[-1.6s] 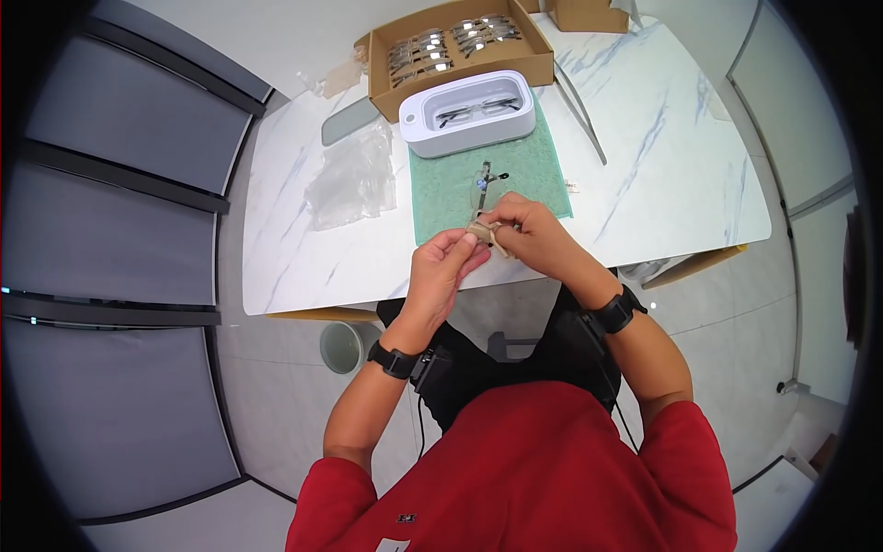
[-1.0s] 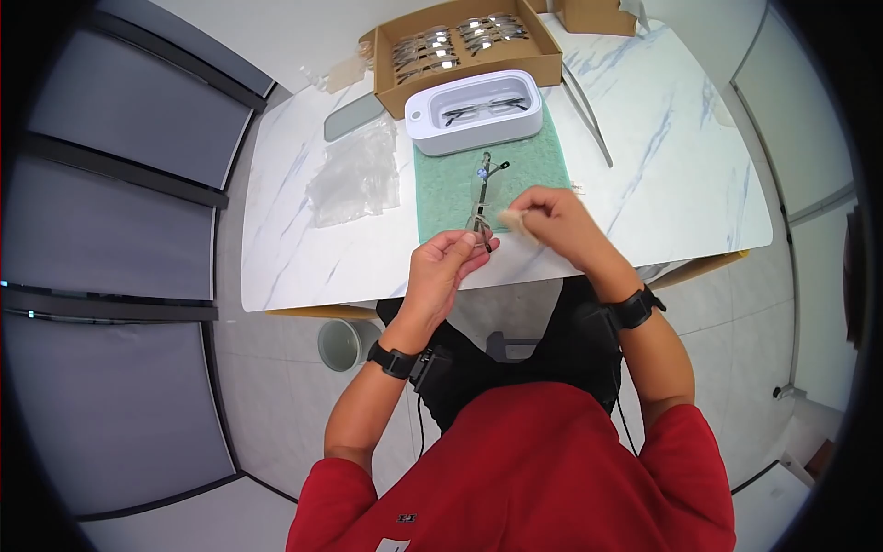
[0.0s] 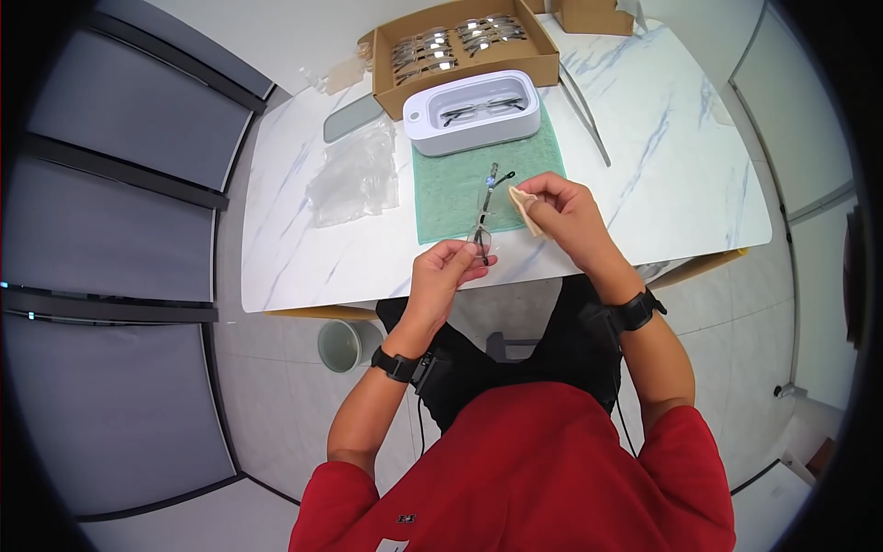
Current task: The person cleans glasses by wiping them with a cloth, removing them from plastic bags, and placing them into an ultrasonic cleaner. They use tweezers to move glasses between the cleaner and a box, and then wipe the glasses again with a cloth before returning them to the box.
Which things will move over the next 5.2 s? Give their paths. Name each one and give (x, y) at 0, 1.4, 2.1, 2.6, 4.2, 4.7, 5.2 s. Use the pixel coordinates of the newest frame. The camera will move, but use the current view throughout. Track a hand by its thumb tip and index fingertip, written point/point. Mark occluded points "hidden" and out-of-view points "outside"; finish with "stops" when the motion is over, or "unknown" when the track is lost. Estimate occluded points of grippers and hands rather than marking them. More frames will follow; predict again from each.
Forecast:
small beige wiping cloth: (526, 211) (530, 228) (536, 233) stops
right hand: (527, 204)/(515, 196) (532, 221)/(526, 212) (536, 223)/(530, 216) stops

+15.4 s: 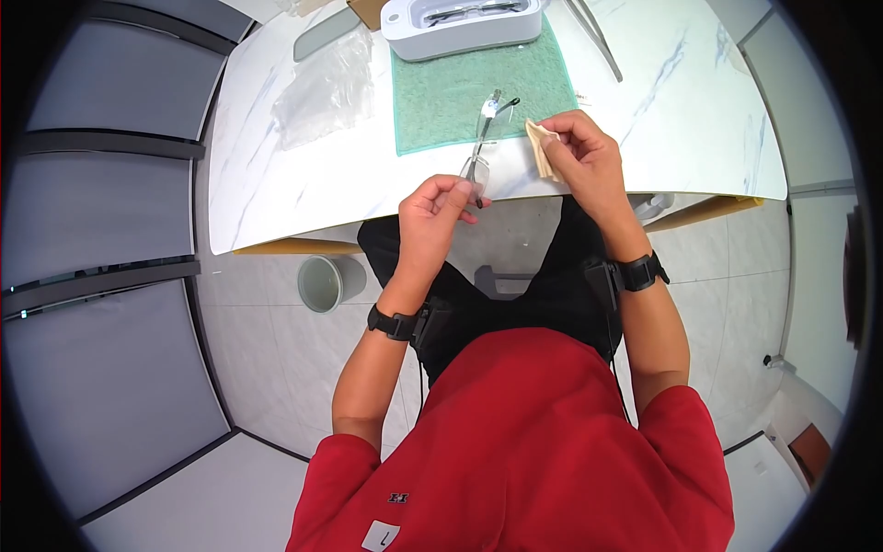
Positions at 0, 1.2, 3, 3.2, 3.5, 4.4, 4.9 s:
thin-framed glasses with black arms: (480, 148) (481, 148) (477, 150) (477, 150) (479, 153) (495, 179) (486, 176)
left hand: (464, 185)/(472, 186) (466, 186)/(473, 188) (463, 190)/(470, 190) (462, 190)/(471, 191) (465, 194)/(473, 193) (485, 221)/(491, 224) (475, 218)/(485, 221)

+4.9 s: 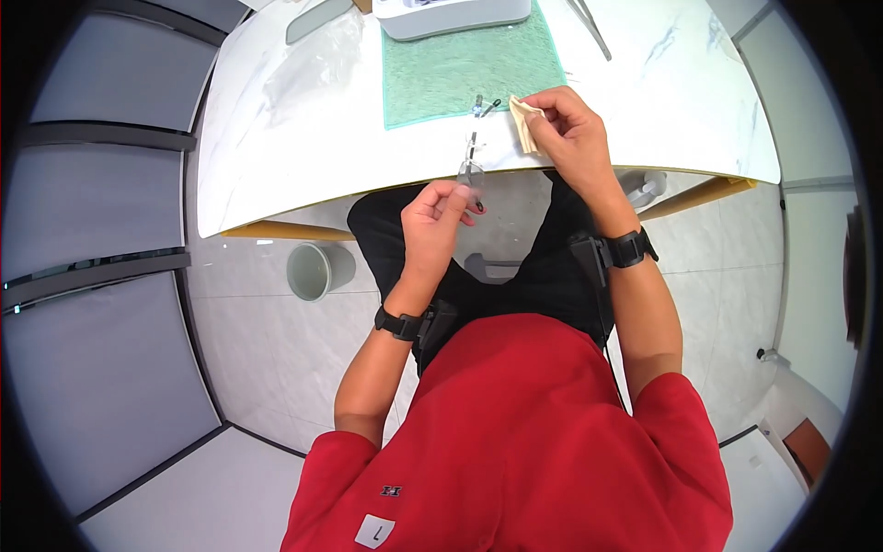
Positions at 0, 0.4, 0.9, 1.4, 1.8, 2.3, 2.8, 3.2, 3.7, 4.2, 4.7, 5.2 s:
thin-framed glasses with black arms: (473, 148) (468, 150) (466, 147) (466, 142) (452, 137) (429, 131) (406, 100) (406, 68) (419, 79) stops
small beige wiping cloth: (524, 124) (532, 122) (542, 117) (540, 117) (516, 115) (512, 68) (498, 68) (497, 65) (491, 63) (491, 62) (499, 58) (503, 63)
left hand: (462, 189)/(472, 193) (456, 189)/(468, 190) (454, 187)/(465, 186) (454, 184)/(467, 184) (445, 185)/(459, 186) (421, 180)/(436, 178) (397, 141)/(410, 142) (397, 104)/(408, 111) (411, 111)/(416, 117) (411, 111)/(418, 116) (412, 113)/(420, 115) (419, 119)/(423, 120)
right hand: (531, 117)/(525, 105) (535, 113)/(528, 101) (539, 106)/(534, 97) (539, 104)/(533, 96) (519, 102)/(513, 92) (508, 57)/(501, 44) (516, 72)/(511, 53) (513, 82)/(510, 65) (508, 88)/(509, 79) (509, 84)/(506, 78) (512, 79)/(507, 63) (431, 116)/(431, 91)

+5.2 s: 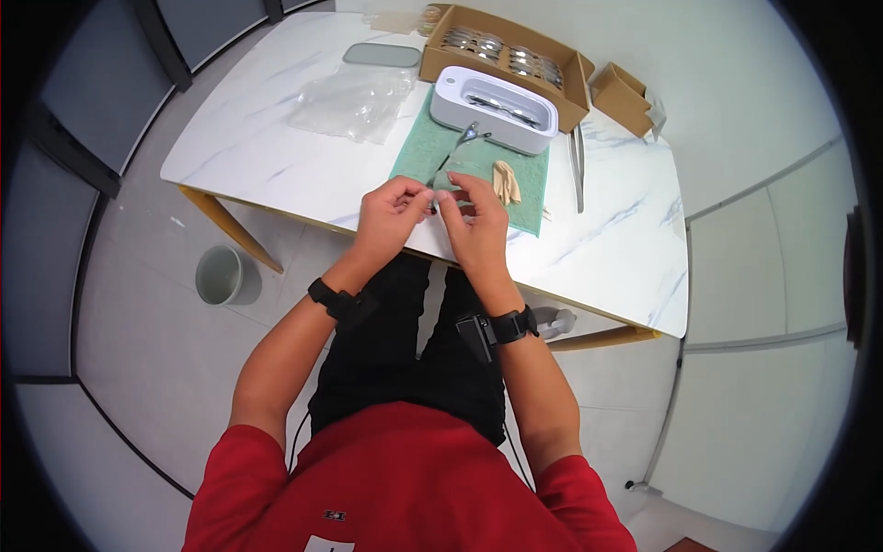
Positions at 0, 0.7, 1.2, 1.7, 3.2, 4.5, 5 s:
thin-framed glasses with black arms: (448, 161) (455, 173) (453, 176) (449, 172) (461, 175) (450, 173) (465, 171)
left hand: (428, 194)/(428, 196) (432, 208)/(426, 204) (433, 212)/(424, 206) (429, 211)/(419, 212) (371, 90)/(361, 91) (312, 119)/(305, 123) (305, 124)/(298, 129)
right hand: (442, 197)/(452, 178) (440, 193)/(445, 185) (446, 190)/(448, 184) (443, 194)/(447, 179) (444, 203)/(451, 183) (441, 199)/(446, 179) (477, 169)/(461, 171)

